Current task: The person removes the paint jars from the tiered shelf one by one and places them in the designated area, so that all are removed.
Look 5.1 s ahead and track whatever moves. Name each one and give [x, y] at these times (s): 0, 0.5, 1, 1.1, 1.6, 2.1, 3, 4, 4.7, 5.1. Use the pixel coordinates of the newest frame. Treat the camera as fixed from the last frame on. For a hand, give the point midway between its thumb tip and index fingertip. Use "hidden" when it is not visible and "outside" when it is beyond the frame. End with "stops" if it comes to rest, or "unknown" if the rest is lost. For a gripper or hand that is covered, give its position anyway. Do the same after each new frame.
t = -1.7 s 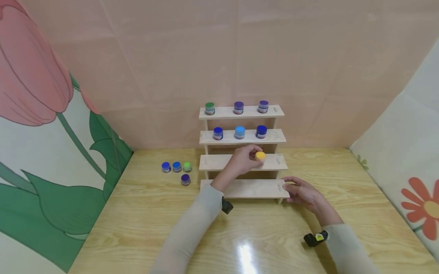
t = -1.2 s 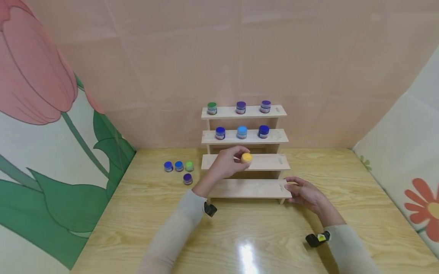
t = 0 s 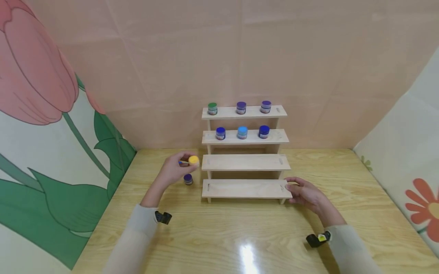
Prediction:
yellow-lidded paint jar: [194, 161] [179, 165] [174, 171] [174, 172] [175, 178] stops
left hand: [205, 161] [190, 165] [184, 169] [183, 171] [184, 177] [185, 178] [207, 146] [226, 132] [230, 132] [227, 134]

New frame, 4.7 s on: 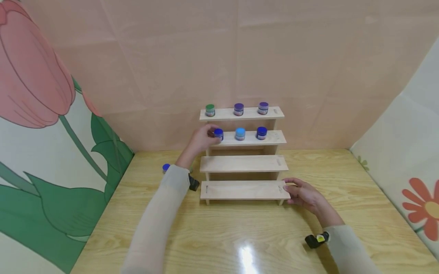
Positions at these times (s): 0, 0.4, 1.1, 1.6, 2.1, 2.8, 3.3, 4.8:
dark blue paint jar: [218, 135] [215, 135] [189, 144] [173, 158] [164, 168] [161, 176] [161, 178] hidden
left hand: [228, 134] [225, 135] [200, 144] [182, 158] [173, 166] [170, 174] [170, 177] [211, 138]

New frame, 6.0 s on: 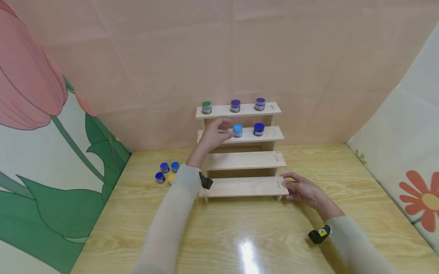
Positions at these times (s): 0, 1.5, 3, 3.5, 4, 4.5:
light blue paint jar: [237, 131] [221, 132] [181, 166] [179, 177] [181, 187] [182, 193]
left hand: [240, 126] [231, 132] [191, 165] [189, 178] [192, 188] [192, 193]

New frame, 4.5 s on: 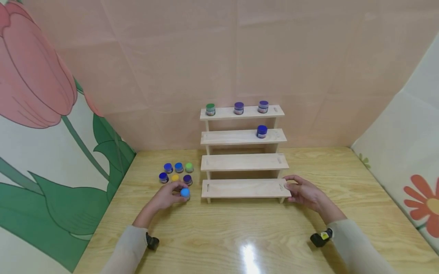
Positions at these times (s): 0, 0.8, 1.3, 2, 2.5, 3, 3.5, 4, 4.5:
left hand: [195, 193] [194, 192] [195, 170] [219, 147] [234, 138] [247, 132] [259, 128] [268, 125] [272, 129]

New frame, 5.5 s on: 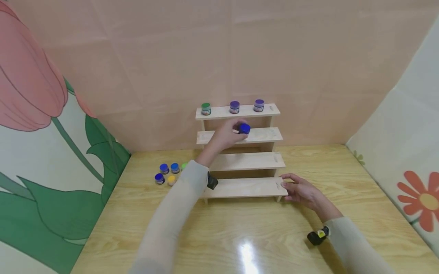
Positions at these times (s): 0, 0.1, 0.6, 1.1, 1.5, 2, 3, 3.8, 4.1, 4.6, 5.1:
dark blue paint jar: [244, 129] [242, 131] [225, 137] [210, 144] [200, 149] [192, 154] [174, 169] [166, 182] [164, 187] [165, 192] [166, 193]
left hand: [256, 130] [253, 131] [236, 137] [221, 144] [211, 148] [202, 153] [186, 168] [177, 181] [176, 186] [175, 191] [176, 193]

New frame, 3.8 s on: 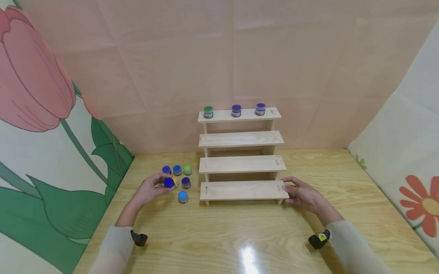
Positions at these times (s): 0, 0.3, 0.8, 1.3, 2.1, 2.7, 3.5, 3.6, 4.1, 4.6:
dark blue paint jar: [169, 183] [167, 188] [167, 193] [168, 194] [170, 195] [170, 195] [170, 195] [170, 195] hidden hidden
left hand: [179, 182] [178, 188] [177, 193] [178, 194] [180, 183] [195, 146] [208, 120] [208, 118] [211, 112] [216, 111]

